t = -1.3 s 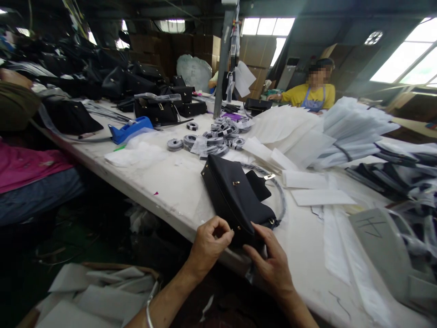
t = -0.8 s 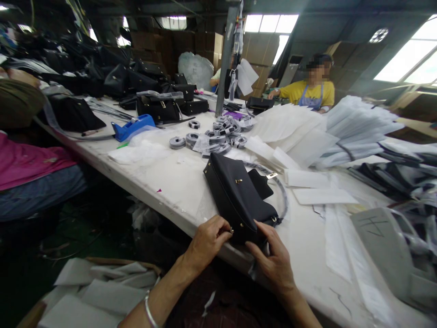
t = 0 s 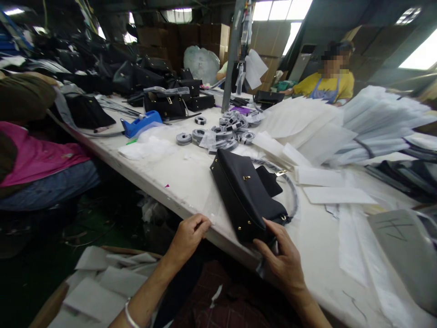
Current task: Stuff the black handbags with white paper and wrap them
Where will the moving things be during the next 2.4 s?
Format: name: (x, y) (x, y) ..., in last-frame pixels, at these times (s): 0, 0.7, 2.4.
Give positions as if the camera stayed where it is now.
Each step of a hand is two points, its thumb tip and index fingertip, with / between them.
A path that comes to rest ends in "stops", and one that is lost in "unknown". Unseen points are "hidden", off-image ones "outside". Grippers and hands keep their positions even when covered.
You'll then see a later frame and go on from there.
black handbag: (246, 196) (250, 195) (265, 224)
left hand: (209, 223)/(209, 231) (173, 211)/(172, 214) (240, 226)/(262, 220)
right hand: (260, 238)/(263, 221) (260, 239)/(263, 222) (283, 240)/(269, 221)

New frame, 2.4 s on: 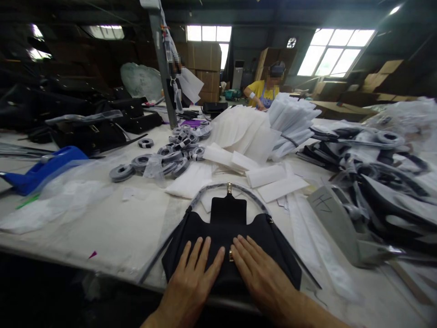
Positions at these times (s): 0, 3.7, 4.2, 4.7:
black handbag: (230, 251) (225, 208) (225, 208) (229, 243)
large white foam wrapping sheet: hidden (255, 138) (254, 132) (267, 136)
right hand: (247, 268)/(229, 251) (230, 143)/(232, 146) (235, 140)/(239, 145) (278, 158)/(272, 156)

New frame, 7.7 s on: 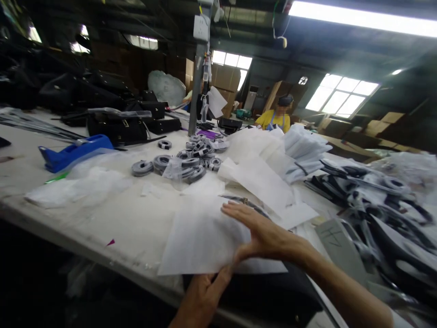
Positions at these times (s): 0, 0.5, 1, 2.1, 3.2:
black handbag: (263, 290) (250, 278) (242, 263) stops
large white foam wrapping sheet: (212, 239) (235, 232) (240, 262) (242, 254) (239, 253)
left hand: (231, 266)/(236, 261) (243, 290)/(248, 276) (233, 316)/(246, 307) (247, 308)/(253, 263) (247, 295)/(251, 295)
right hand: (233, 250)/(223, 207) (272, 244)/(250, 225) (246, 322)/(237, 265) (249, 290)/(243, 261) (257, 288)/(244, 267)

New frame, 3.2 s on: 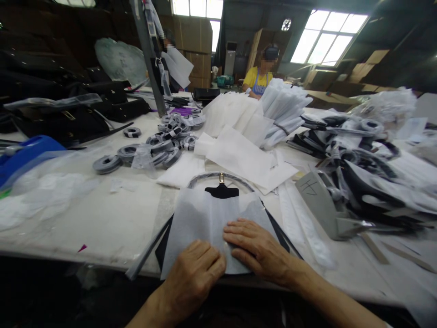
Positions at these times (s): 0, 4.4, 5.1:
large white foam wrapping sheet: (215, 228) (215, 229) (224, 238)
left hand: (222, 264)/(228, 261) (222, 258)/(233, 250) (214, 217)/(217, 219)
right hand: (234, 253)/(222, 239) (215, 209)/(214, 208) (223, 208)/(224, 214)

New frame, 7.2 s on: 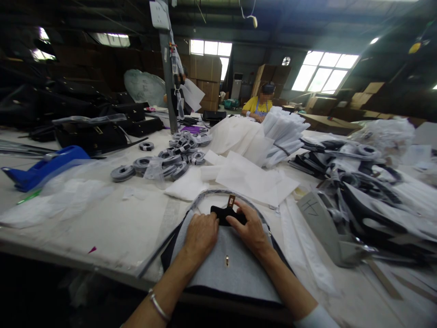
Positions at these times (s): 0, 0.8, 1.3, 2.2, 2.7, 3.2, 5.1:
black handbag: (227, 251) (225, 253) (226, 254) (228, 256) (226, 258) (221, 258) (226, 246)
large white foam wrapping sheet: (227, 260) (221, 266) (219, 267) (225, 260) stops
left hand: (217, 220)/(216, 223) (200, 221)/(210, 214) (201, 218)/(209, 213) (225, 272)/(222, 265) (227, 273)/(223, 262) (226, 273)/(226, 254) unknown
right hand: (230, 216)/(232, 202) (233, 263)/(221, 244) (229, 269)/(225, 266) (233, 260)/(230, 246) (230, 265)/(223, 253) (224, 264)/(227, 274) (267, 208)/(266, 208)

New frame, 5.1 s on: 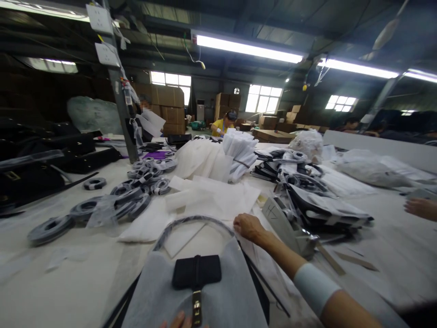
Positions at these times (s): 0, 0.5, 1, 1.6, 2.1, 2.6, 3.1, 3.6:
small white foam strip: (247, 200) (246, 201) (221, 187) outside outside (191, 324) stops
right hand: (237, 225)/(237, 225) (245, 198)/(247, 199) (239, 200)/(236, 194) outside outside outside outside/(196, 318) outside/(195, 319)

